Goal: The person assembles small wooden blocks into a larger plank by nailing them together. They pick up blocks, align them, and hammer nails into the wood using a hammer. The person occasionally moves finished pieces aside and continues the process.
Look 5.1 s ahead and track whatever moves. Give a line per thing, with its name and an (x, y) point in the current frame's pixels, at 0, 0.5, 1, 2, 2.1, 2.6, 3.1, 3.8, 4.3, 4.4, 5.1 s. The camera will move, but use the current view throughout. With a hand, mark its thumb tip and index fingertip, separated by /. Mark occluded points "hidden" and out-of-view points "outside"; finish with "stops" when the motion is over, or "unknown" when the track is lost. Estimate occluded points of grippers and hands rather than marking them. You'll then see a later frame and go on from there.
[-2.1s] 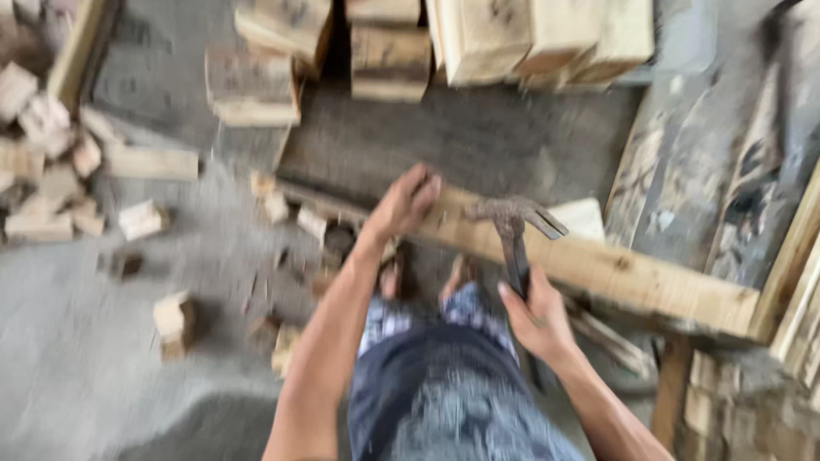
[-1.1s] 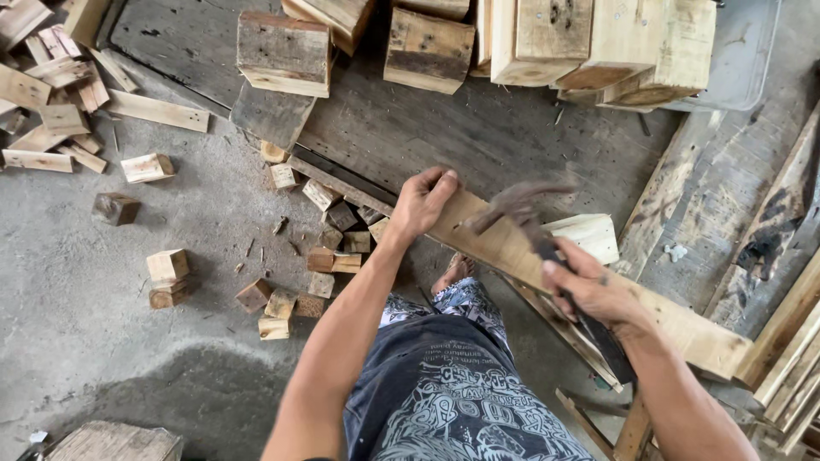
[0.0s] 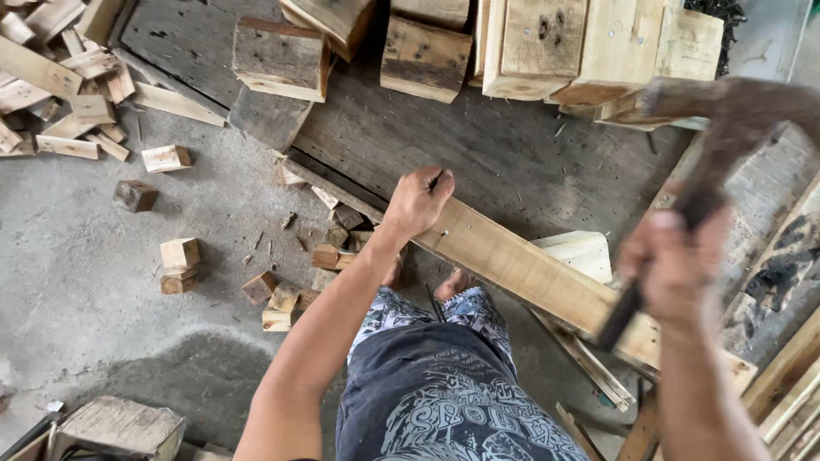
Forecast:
claw hammer: (698, 199) (581, 225) (529, 262) (563, 265) (670, 227) (714, 218) (670, 294) (700, 423) (753, 430) (648, 367) (552, 310)
long light wooden plank with a knot: (577, 295) (566, 289) (600, 318) (552, 285) (561, 289) (555, 285) (560, 292) (580, 299) (575, 301) (571, 299) (591, 311)
dark metal nail: (434, 182) (439, 177) (442, 174) (472, 226) (475, 231) (475, 231) (475, 231) hidden hidden hidden hidden
left hand: (450, 175)/(441, 188) (453, 173)/(440, 189) (456, 173)/(450, 181) (434, 256)/(453, 194) (435, 257)/(452, 190) (429, 258)/(446, 191) (431, 256)/(450, 186) (435, 254)/(454, 180) (435, 254)/(456, 180) (434, 256)/(456, 181) (437, 261)/(462, 183)
right hand: (621, 227)/(622, 216) (561, 252)/(570, 235) (541, 267)/(546, 252) (557, 282)/(560, 264) (617, 244)/(628, 232) (661, 253)/(668, 237) (621, 325)/(644, 301) (566, 344)/(584, 323) (644, 389)/(682, 382) (574, 338)/(610, 337) (536, 334)/(552, 328)

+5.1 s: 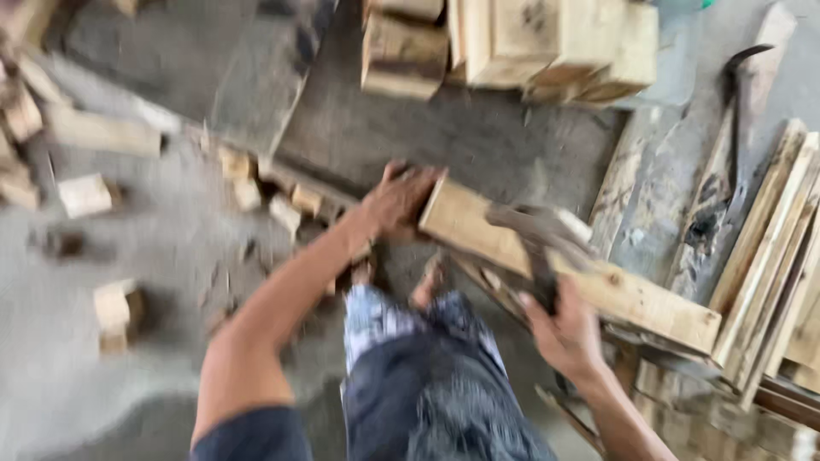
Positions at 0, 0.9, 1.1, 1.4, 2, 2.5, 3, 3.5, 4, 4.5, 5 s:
claw hammer: (543, 275) (627, 369) (653, 365) (636, 338) (623, 326) (613, 325) (632, 314) (629, 308) (629, 308) (628, 298) (620, 303)
pale wooden block: (571, 227) (571, 227) (571, 227) (571, 227) (571, 227) (571, 227) (571, 227) (571, 227) (571, 227) (585, 253) (603, 255)
dark metal nail: hidden hidden hidden hidden hidden hidden (537, 201) (552, 218) (555, 205) hidden hidden
left hand: (428, 249)/(444, 171) (382, 237)/(405, 161) (474, 199)/(471, 154) (588, 128)/(594, 117) (434, 182)/(422, 170) (431, 185)/(424, 169) (538, 206)/(541, 196) (549, 224)/(553, 218) (558, 220)/(558, 217) (581, 232)/(571, 230) (585, 231)/(581, 231)
right hand: (533, 299)/(546, 292) (600, 368)/(622, 368) (629, 360)/(643, 364) (619, 334)/(630, 334) (618, 340)/(632, 334) (604, 338)/(615, 333) (615, 324)/(642, 319) (607, 319)/(635, 316) (608, 316)/(636, 314) (605, 313)/(634, 310) (602, 312)/(629, 306)

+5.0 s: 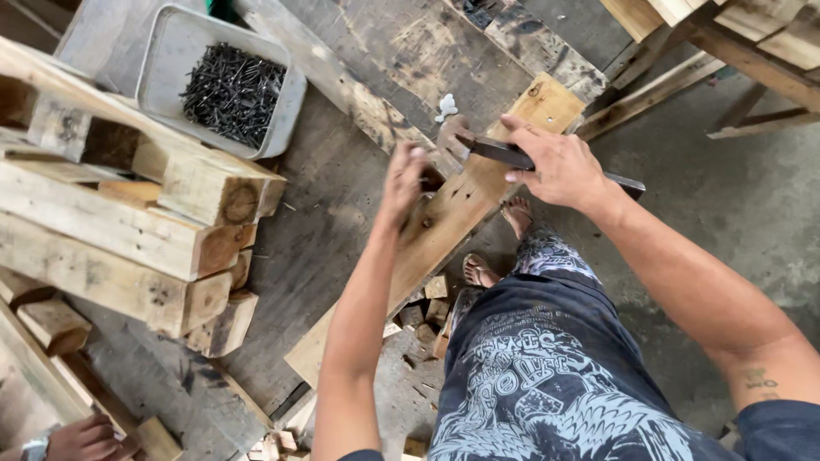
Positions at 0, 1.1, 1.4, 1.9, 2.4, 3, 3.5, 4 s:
claw hammer: (506, 154) (490, 171) (483, 134) (464, 146) (496, 126) (498, 100) (455, 135) (447, 129)
long light wooden plank with a knot: (429, 230) (429, 230) (429, 230) (429, 230) (429, 230) (444, 220) (439, 227) (436, 232)
pale wooden block: (425, 182) hidden hidden hidden (420, 211) (420, 211) (420, 211) hidden
dark metal nail: hidden (397, 212) (393, 216) (385, 224) (377, 231) (433, 192) (421, 203) (409, 214)
left hand: (423, 150)/(426, 149) (395, 215)/(391, 215) (381, 231)/(376, 228) (316, 284)/(315, 285) (381, 241)/(378, 237) (431, 197)/(425, 195) (420, 219)/(414, 218) (416, 218)/(411, 219)
right hand: (510, 179)/(513, 145) (505, 188)/(512, 160) (493, 159)/(499, 131) (481, 153)/(485, 138) (498, 145)/(512, 121) (516, 125)/(522, 101) (468, 129)/(450, 114) (467, 133)/(450, 123)

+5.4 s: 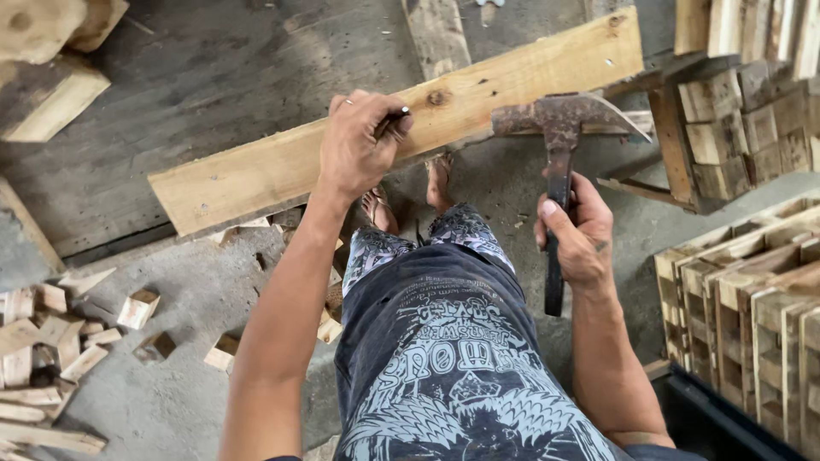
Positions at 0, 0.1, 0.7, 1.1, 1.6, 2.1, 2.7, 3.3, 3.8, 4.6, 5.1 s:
claw hammer: (559, 177) (558, 176) (537, 180) (539, 194) (545, 198) (575, 193) (556, 171) (535, 165) (510, 131) (667, 107) (659, 91)
long light wooden plank with a knot: (404, 123) (410, 117) (402, 120) (401, 118) (398, 121) (396, 118) (335, 116) (403, 103) (404, 114) (407, 116) (402, 125)
dark metal nail: (398, 114) (398, 112) (420, 130) (421, 133) (428, 129) stops
left hand: (407, 118)/(401, 108) (410, 120)/(403, 110) (425, 135)/(422, 124) (426, 139)/(427, 124) (383, 173)/(356, 83) (371, 172)/(352, 98) (334, 160)/(307, 86) (385, 147)/(359, 83) (409, 148)/(390, 88) (404, 156)/(390, 96) (396, 169)/(384, 106)
right hand: (545, 202)/(548, 174) (545, 203)/(549, 174) (519, 211)/(533, 173) (510, 218)/(530, 182) (525, 227)/(548, 191) (556, 220)/(572, 189) (537, 200)/(562, 162) (524, 192)/(547, 145) (523, 160)/(533, 124) (634, 143)/(647, 118) (635, 116)/(647, 101)

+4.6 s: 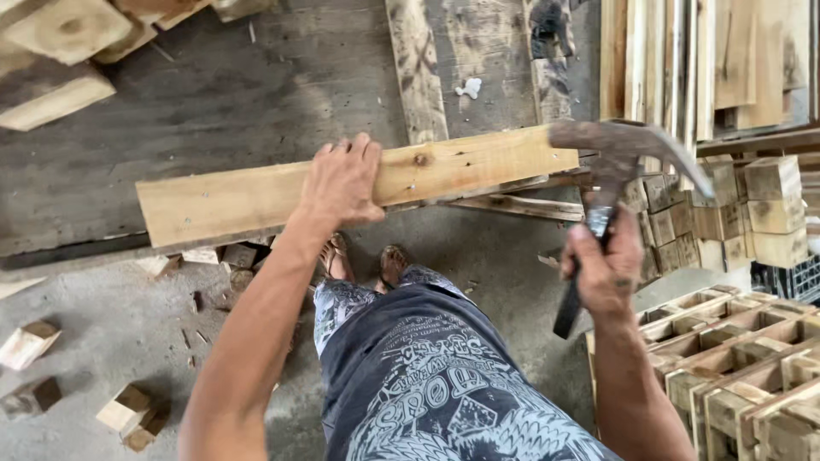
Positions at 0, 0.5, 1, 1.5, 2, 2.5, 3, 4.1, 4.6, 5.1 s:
claw hammer: (602, 202) (594, 190) (576, 218) (525, 314) (480, 337) (466, 367) (481, 347) (480, 327) (491, 310) (480, 312)
long light wooden plank with a knot: (382, 177) (374, 187) (372, 180) (340, 181) (297, 170) (245, 163) (313, 182) (377, 176) (405, 169) (397, 171)
left hand: (372, 213)/(367, 158) (364, 224)/(361, 165) (356, 223)/(350, 151) (325, 220)/(323, 154) (266, 215)/(256, 147) (210, 215)/(193, 129) (285, 219)/(278, 150) (351, 221)/(350, 153) (385, 211)/(375, 139) (386, 213)/(383, 138)
right hand: (577, 228)/(587, 209) (576, 207)/(585, 196) (557, 235)/(566, 221) (512, 313)/(515, 313) (472, 334)/(473, 331) (459, 360)/(460, 356) (472, 343)/(473, 341) (471, 332)/(474, 329) (481, 316)/(487, 317) (472, 317)/(474, 314)

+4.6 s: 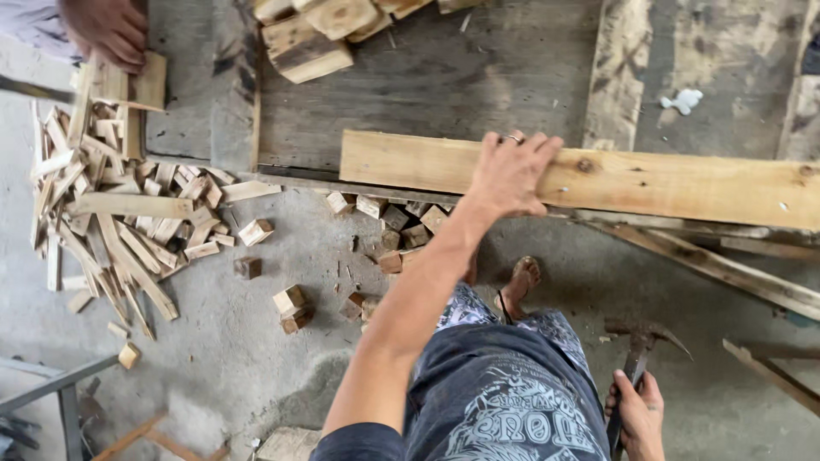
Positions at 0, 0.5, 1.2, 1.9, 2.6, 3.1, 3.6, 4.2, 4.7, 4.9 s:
claw hammer: (632, 371) (616, 367) (626, 373) (616, 365) (617, 420) (598, 406) (602, 379) (668, 262) (633, 264) outside
long light wooden plank with a knot: (577, 179) (567, 179) (556, 181) (565, 186) (547, 173) (553, 169) (548, 192) (546, 177) stops
left hand: (538, 217)/(554, 141) (539, 219)/(562, 142) (492, 201)/(521, 142) (502, 200)/(528, 138) (403, 153)/(409, 134) (384, 141)/(393, 121) (518, 238)/(526, 149) (528, 205)/(536, 142) (531, 179)/(550, 134) (524, 194)/(549, 137)
right hand: (615, 373)/(622, 377) (603, 368)/(606, 366) (611, 382)/(620, 374) (603, 382)/(626, 368) (600, 426)/(619, 423) (583, 416)/(608, 407) (590, 388)/(612, 382) (645, 278)/(670, 279) (621, 278)/(649, 273) outside

